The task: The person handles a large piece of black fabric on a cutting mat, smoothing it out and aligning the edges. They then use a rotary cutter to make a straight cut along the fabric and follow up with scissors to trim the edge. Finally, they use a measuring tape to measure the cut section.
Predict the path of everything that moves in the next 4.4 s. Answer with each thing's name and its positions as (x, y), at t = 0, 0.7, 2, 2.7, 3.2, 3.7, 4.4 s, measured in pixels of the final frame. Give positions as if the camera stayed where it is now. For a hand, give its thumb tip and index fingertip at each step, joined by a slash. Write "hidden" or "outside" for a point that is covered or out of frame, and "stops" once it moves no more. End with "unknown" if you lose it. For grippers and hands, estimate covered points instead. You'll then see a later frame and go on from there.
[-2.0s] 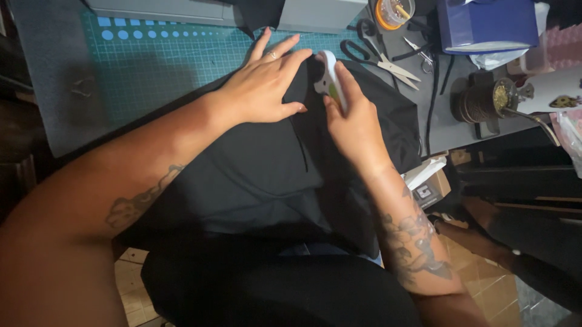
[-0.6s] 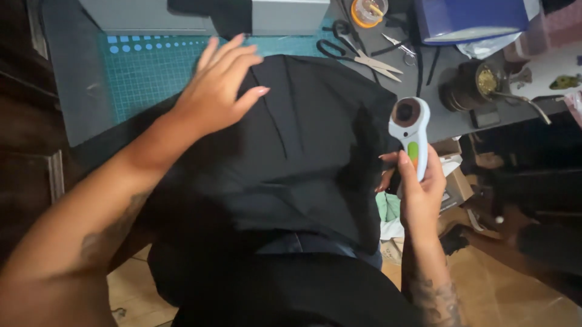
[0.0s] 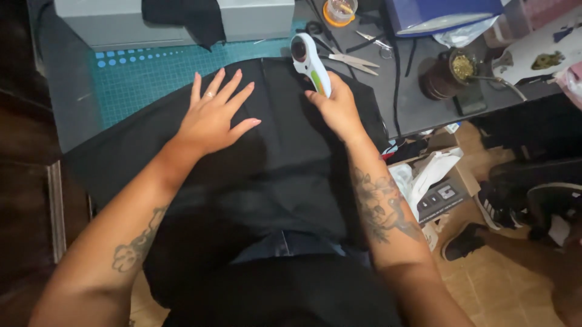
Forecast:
white and green rotary cutter: (313, 69) (316, 68) (400, 70) (390, 69) stops
large black-handled scissors: (340, 58) (340, 58) (340, 58) (319, 48) (315, 98) (278, 107) (307, 77)
large black fabric piece: (250, 162) (246, 165) (248, 158) (247, 157) (239, 152) stops
left hand: (256, 123)/(251, 84) (257, 114)/(252, 79) (262, 60)/(264, 56) (258, 65)/(267, 56) (264, 52)/(292, 71) (273, 59)/(267, 69) (276, 59)/(277, 63)
right hand: (309, 93)/(309, 78) (313, 90)/(315, 75) (389, 91)/(414, 73) (334, 60)/(333, 9) (303, 109)/(314, 103) (294, 122)/(317, 93) (327, 108)/(323, 97)

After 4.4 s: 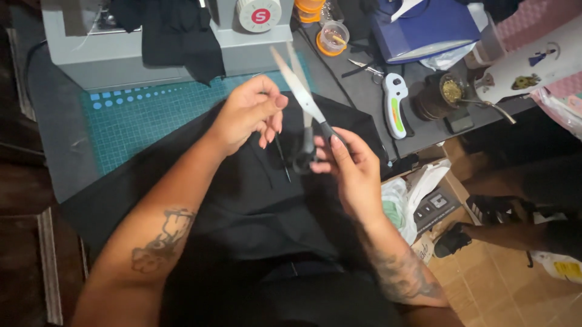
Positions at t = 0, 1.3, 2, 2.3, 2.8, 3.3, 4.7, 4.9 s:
large black-handled scissors: (311, 111) (292, 156) (278, 138) (277, 135) (280, 136) (363, 90) stops
large black fabric piece: (251, 191) (249, 186) (250, 190) (252, 192) (252, 192) (252, 192) (262, 225) (256, 202)
left hand: (283, 98)/(282, 101) (255, 89)/(249, 81) (252, 95)/(250, 94) (252, 95)/(250, 94) (252, 95)/(250, 95) (255, 93)/(254, 84) (283, 195)/(282, 163) (269, 152)/(263, 128)
right hand: (333, 141)/(328, 130) (299, 179)/(291, 193) (276, 146)/(279, 161) (275, 145)/(280, 158) (280, 149)/(284, 159) (366, 117)/(381, 108) (335, 171)/(328, 161) (331, 189)/(321, 180)

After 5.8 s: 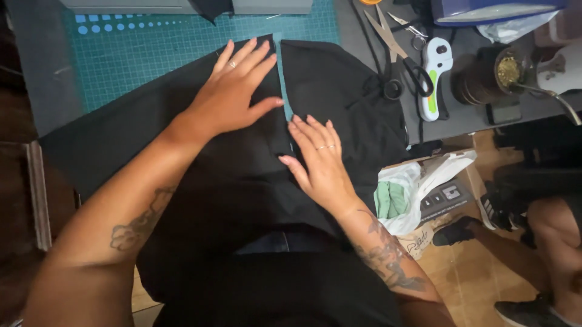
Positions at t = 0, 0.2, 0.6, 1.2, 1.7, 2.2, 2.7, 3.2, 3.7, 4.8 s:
left hand: (279, 99)/(273, 53) (263, 80)/(260, 50) (240, 51)/(229, 46) (243, 49)/(232, 57) (242, 51)/(231, 58) (237, 52)/(229, 57) (239, 50)/(229, 55) (238, 50)/(228, 54) (240, 53)/(230, 54) (265, 95)/(283, 92)
right hand: (282, 158)/(290, 127) (283, 159)/(282, 133) (276, 137)/(276, 112) (273, 138)/(268, 120) (274, 126)/(269, 107) (270, 101)/(273, 67) (268, 43)/(272, 23) stops

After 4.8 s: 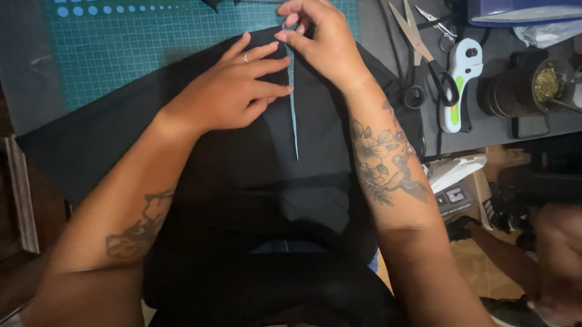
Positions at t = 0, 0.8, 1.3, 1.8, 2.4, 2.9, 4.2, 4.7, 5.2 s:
large black fabric piece: (253, 169) (253, 206) (271, 201) (271, 200) (278, 188) (262, 181) (270, 191) (267, 208) (264, 179)
left hand: (270, 97)/(290, 94) (285, 191)/(300, 149) (289, 167)/(291, 158) (292, 170)/(293, 161) (274, 181)/(288, 171) (260, 164)/(282, 157) (284, 167)/(293, 159) (295, 193)/(299, 179) (278, 136)/(259, 137)

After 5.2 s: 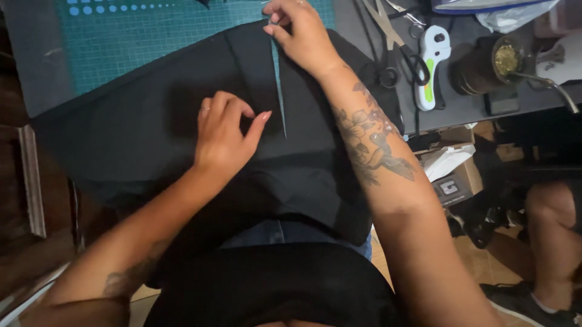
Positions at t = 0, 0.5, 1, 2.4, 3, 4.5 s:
large black fabric piece: (257, 163) (260, 162) (265, 175) (249, 149) stops
left hand: (267, 114)/(250, 116) (264, 112)/(254, 118) (277, 125)/(281, 109) (241, 122)/(247, 110) (272, 81)/(271, 58) (260, 61)/(262, 33)
right hand: (269, 27)/(267, 15) (270, 25)/(267, 12) (271, 26)/(268, 13) (454, 87)/(458, 75) (450, 118)/(458, 105) (267, 100)/(270, 73)

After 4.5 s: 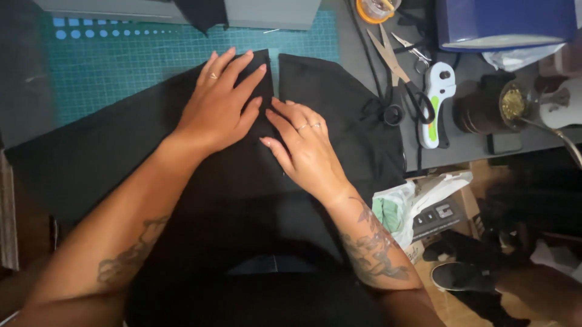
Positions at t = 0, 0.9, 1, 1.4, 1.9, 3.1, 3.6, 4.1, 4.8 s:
left hand: (258, 96)/(262, 67) (236, 68)/(223, 76) (233, 66)/(222, 75) (232, 67)/(221, 74) (233, 69)/(223, 75) (227, 76)/(230, 69) (253, 84)/(253, 64) (240, 73)/(249, 66) (261, 103)/(265, 74)
right hand: (264, 140)/(268, 112) (267, 77)/(278, 63) (275, 66)/(278, 56) (273, 59)/(280, 59) (254, 73)/(267, 50) (272, 67)/(265, 60) (270, 69)/(267, 54) (269, 168)/(264, 142) (287, 177)/(276, 169)

